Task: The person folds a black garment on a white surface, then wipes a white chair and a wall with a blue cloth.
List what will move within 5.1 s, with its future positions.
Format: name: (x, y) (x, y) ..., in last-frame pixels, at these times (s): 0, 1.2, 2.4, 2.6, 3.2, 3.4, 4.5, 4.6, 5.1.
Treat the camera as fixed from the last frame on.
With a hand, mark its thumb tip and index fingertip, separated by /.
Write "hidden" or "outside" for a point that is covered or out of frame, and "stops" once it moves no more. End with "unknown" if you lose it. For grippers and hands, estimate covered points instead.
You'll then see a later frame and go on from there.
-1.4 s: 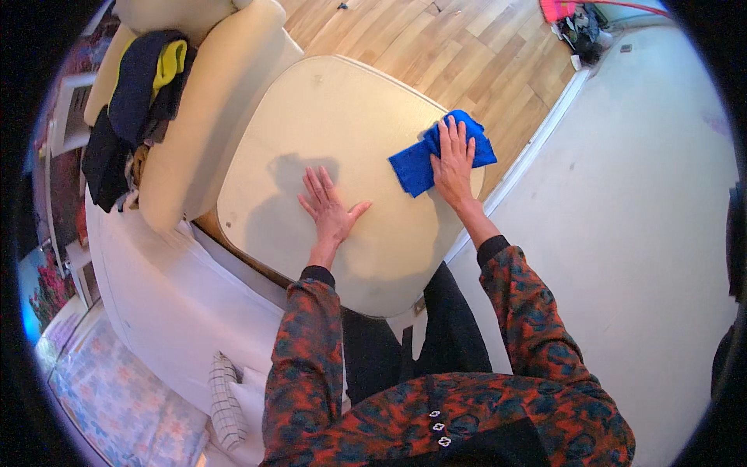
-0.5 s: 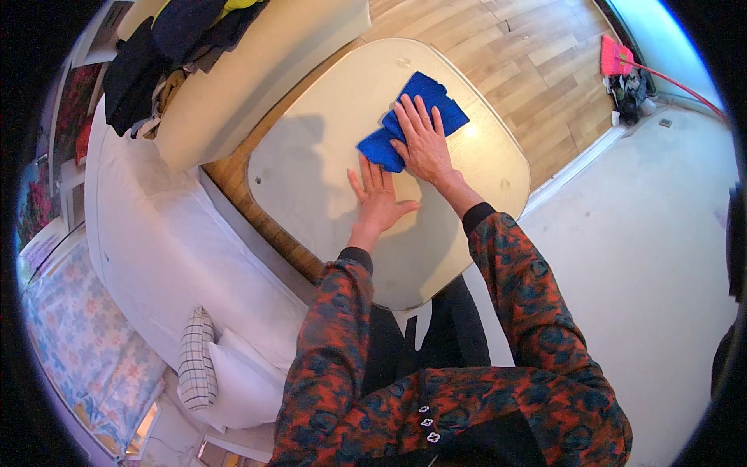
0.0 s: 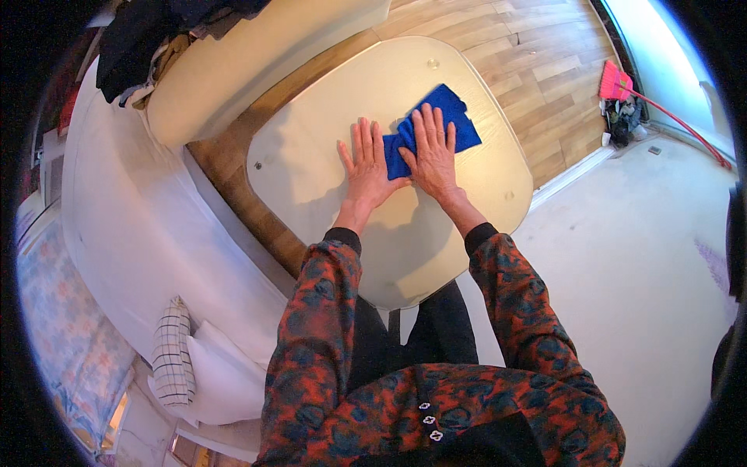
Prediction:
blue cloth: (433, 131) (382, 127) (371, 192) (377, 202) (358, 230) (371, 258) (424, 253) (421, 253) (452, 234)
left hand: (412, 180)/(372, 124) (368, 184)/(326, 141) (320, 203)/(282, 145) (319, 202)/(281, 144) (315, 208)/(343, 190) (340, 237)/(371, 223) (380, 239)/(404, 210) (376, 240)/(401, 209) (373, 248)/(398, 211)
right hand: (404, 146)/(421, 109) (365, 141)/(362, 108) (347, 203)/(352, 174) (353, 205)/(368, 180) (328, 225)/(349, 209) (347, 245)/(375, 242) (403, 240)/(435, 237) (402, 242)/(433, 236) (440, 220)/(466, 220)

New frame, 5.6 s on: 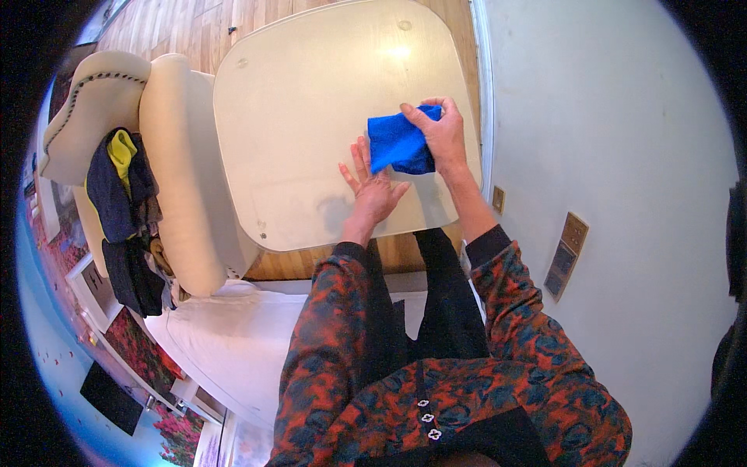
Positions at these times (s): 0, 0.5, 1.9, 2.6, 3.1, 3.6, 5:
blue cloth: (404, 140) (423, 135) (431, 169) (434, 115) (403, 105) (382, 87) (284, 141)
left hand: (407, 186)/(380, 145) (396, 174)/(386, 134) (413, 161)/(410, 149) (380, 155)/(366, 119) (382, 156)/(346, 113) (371, 145)/(321, 99) (311, 173)/(260, 156)
right hand: (402, 109)/(426, 105) (462, 126)/(465, 118) (445, 160)/(451, 154) (413, 124)/(437, 92) (372, 119)/(399, 86) (360, 107)/(370, 71) (273, 156)/(259, 130)

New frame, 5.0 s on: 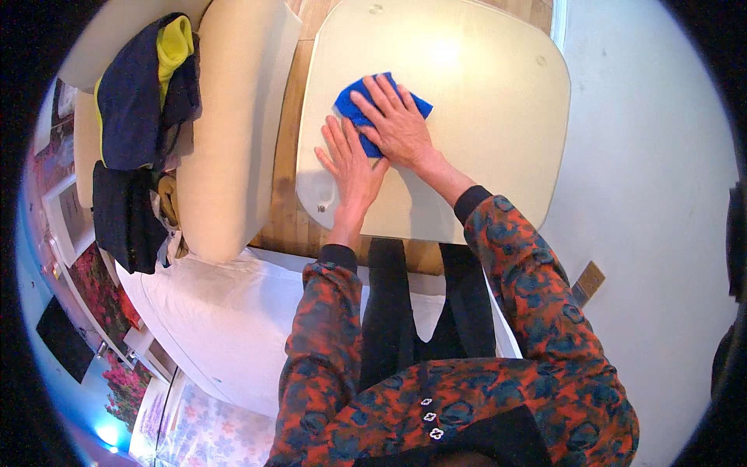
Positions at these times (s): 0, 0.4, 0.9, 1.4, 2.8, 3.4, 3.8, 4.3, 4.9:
blue cloth: (381, 112) (370, 141) (440, 185) (481, 204) (616, 421) (609, 442) outside (629, 444) (642, 437)
left hand: (389, 156)/(342, 117) (378, 181)/(329, 139) (414, 212)/(405, 160) (446, 217)/(469, 182) (615, 397)/(649, 407) (611, 413)/(639, 437) (619, 416)/(657, 429) (632, 394)/(671, 409) (653, 388)/(686, 405)
right hand: (360, 123)/(356, 89) (355, 158)/(350, 123) (428, 191)/(437, 162) (469, 205)/(483, 187) (612, 413)/(624, 418) (610, 430)/(615, 444) (620, 449)/(621, 466) (629, 431)/(637, 444) (649, 417)/(649, 436)

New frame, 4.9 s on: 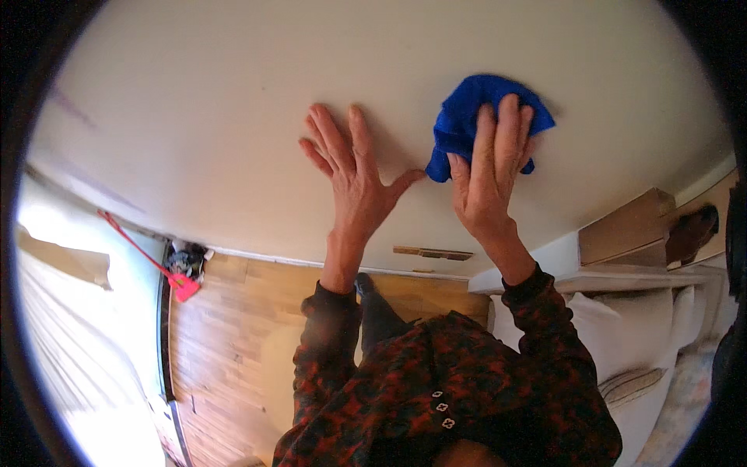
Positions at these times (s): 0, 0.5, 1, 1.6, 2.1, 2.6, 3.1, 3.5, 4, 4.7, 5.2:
blue cloth: (490, 124) (441, 142) (390, 161) (399, 94) (385, 118) (378, 103) (209, 128) (226, 165) (225, 165) (190, 181) (184, 160)
left hand: (421, 172)/(357, 108) (386, 181)/(334, 125) (362, 178)/(318, 126) (346, 152)/(283, 102) (350, 159)/(280, 107) (328, 166)/(255, 123) (254, 157)/(221, 132) (266, 163)/(221, 156) (258, 169)/(220, 157) (219, 173)/(186, 175) (211, 162)/(184, 151)
right hand: (448, 155)/(475, 111) (408, 170)/(438, 129) (362, 182)/(379, 147) (354, 125)/(363, 77) (345, 138)/(341, 101) (343, 134)/(317, 96) (239, 164)/(205, 145) (260, 151)/(221, 134) (235, 141)/(215, 130) (215, 157)/(197, 146) (194, 161)/(183, 155)

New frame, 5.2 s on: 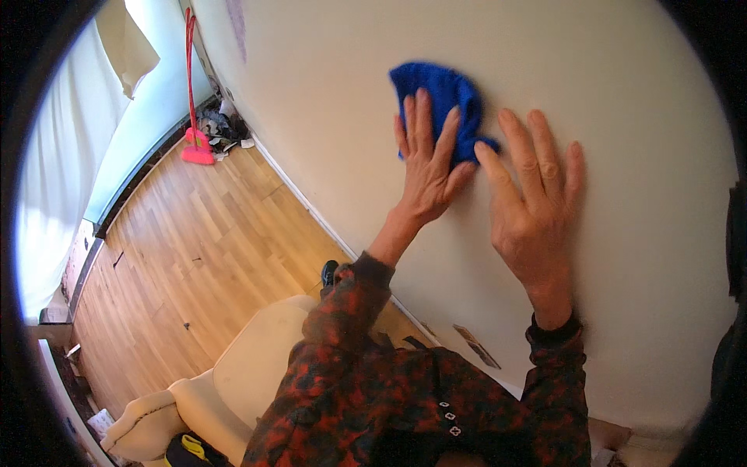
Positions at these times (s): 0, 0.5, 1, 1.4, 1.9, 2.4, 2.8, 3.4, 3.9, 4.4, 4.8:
blue cloth: (439, 111) (399, 77) (367, 65) (376, 31) outside (317, 34) (352, 15) outside outside outside (287, 3)
left hand: (474, 165)/(450, 104) (412, 106)/(405, 71) (389, 92)/(381, 53) (396, 70)/(399, 31) (375, 28)/outside (328, 63)/(331, 27) (356, 51)/(370, 13) (332, 35)/(343, 2) (306, 15)/outside (283, 0)/outside (288, 30)/(295, 1)
right hand: (501, 175)/(493, 144) (433, 148)/(435, 99) (397, 99)/(403, 60) (392, 85)/(404, 45) (379, 76)/(420, 35) (372, 81)/(425, 34) (359, 57)/(413, 17) (326, 34)/outside (313, 25)/outside (287, 16)/outside (289, 9)/outside

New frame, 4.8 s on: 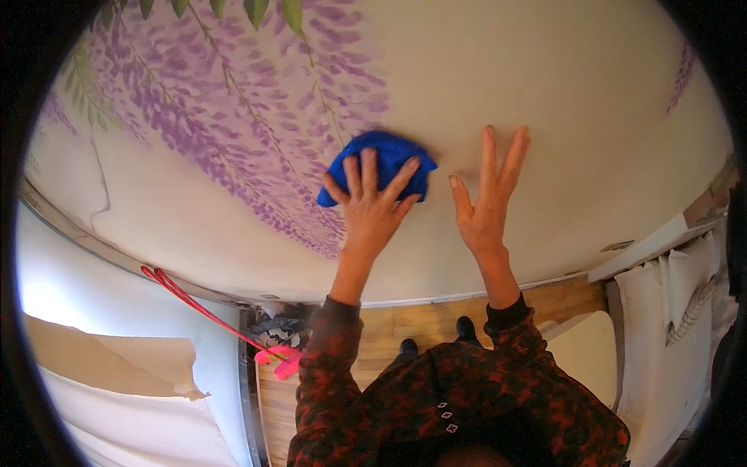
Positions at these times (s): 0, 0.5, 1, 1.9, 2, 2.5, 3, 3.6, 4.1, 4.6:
blue cloth: (378, 168) (335, 131) (273, 154) (237, 159) (253, 163) (200, 159) (235, 212) (215, 188) (171, 191) (168, 211)
left hand: (413, 196)/(409, 161) (387, 165)/(366, 117) (340, 179)/(287, 134) (288, 174)/(254, 139) (296, 181)/(272, 147) (251, 169)/(215, 137) (266, 223)/(247, 200) (252, 201)/(224, 174) (210, 196)/(174, 173) (196, 219)/(173, 197)
right hand: (454, 176)/(488, 130) (396, 174)/(416, 129) unknown

